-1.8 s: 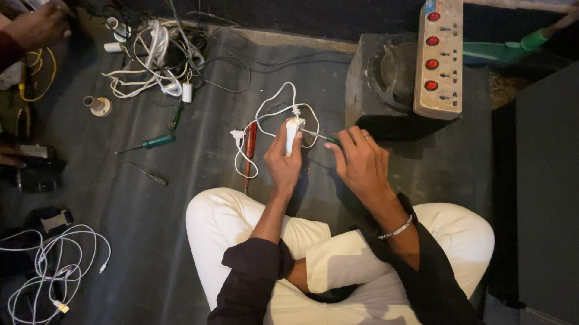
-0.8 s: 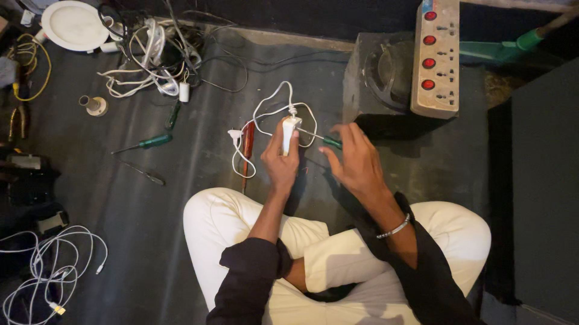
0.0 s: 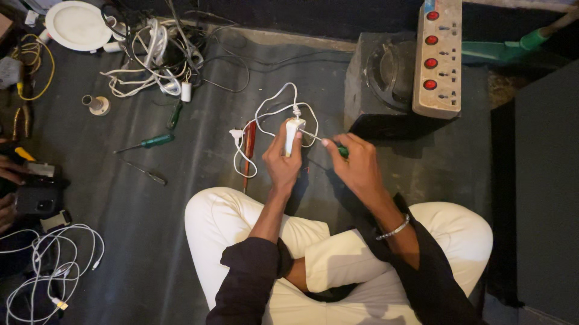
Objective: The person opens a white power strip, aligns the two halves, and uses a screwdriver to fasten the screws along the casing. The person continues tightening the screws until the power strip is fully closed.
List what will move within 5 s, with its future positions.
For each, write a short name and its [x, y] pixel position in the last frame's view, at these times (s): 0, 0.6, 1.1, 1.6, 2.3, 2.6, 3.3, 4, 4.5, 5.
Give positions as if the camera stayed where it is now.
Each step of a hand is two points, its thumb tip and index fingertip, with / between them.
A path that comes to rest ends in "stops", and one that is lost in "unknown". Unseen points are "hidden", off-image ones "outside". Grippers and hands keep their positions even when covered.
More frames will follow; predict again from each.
white power strip: [291, 141] [291, 141] [291, 142] [291, 144] [282, 154] stops
right hand: [324, 144]/[334, 142] [327, 147]/[333, 138] [322, 151]/[325, 137] [329, 159]/[318, 137] [326, 151]/[327, 149] [318, 152]/[325, 143] [323, 147]/[316, 157] [317, 154]/[326, 146] [323, 146]/[317, 161] [318, 153]/[327, 146]

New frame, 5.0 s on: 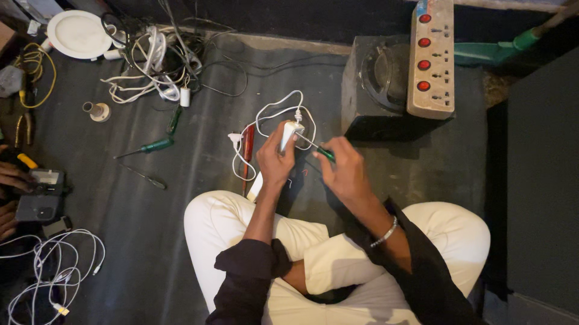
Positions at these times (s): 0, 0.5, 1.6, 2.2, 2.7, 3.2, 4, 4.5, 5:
right hand: [316, 154]/[324, 147] [319, 146]/[322, 152] [317, 146]/[321, 148] [321, 162]/[310, 143] [323, 149]/[315, 147] [320, 164]/[308, 144] [309, 155]/[309, 141] [318, 161]/[309, 142] [319, 153]/[311, 145]

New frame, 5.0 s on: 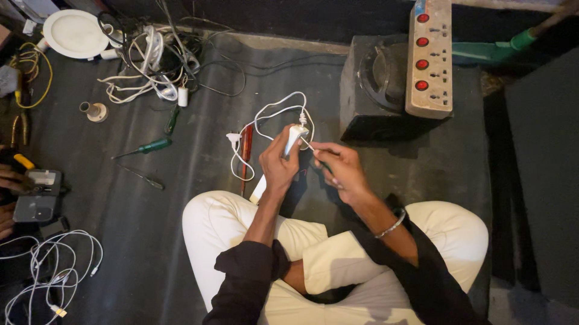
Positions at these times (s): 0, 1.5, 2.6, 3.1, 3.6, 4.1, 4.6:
right hand: [318, 154]/[311, 146] [316, 154]/[312, 140] [324, 157]/[325, 146] [315, 161]/[309, 143] [307, 175]/[302, 147] [312, 162]/[304, 150] [319, 170]/[306, 146]

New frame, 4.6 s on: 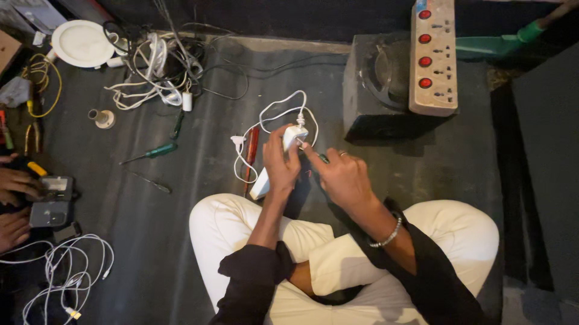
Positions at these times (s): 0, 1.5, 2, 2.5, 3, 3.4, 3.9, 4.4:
white power strip: [279, 162] [293, 160] stops
green-handled screwdriver: [318, 155] [321, 144] [322, 142] [323, 143] [322, 145] stops
right hand: [320, 170]/[306, 146] [330, 157]/[326, 138] [330, 158]/[322, 138] [329, 156]/[324, 140] [336, 164]/[319, 139] [322, 149]/[329, 152] [322, 155]/[328, 147] [321, 155]/[328, 148]

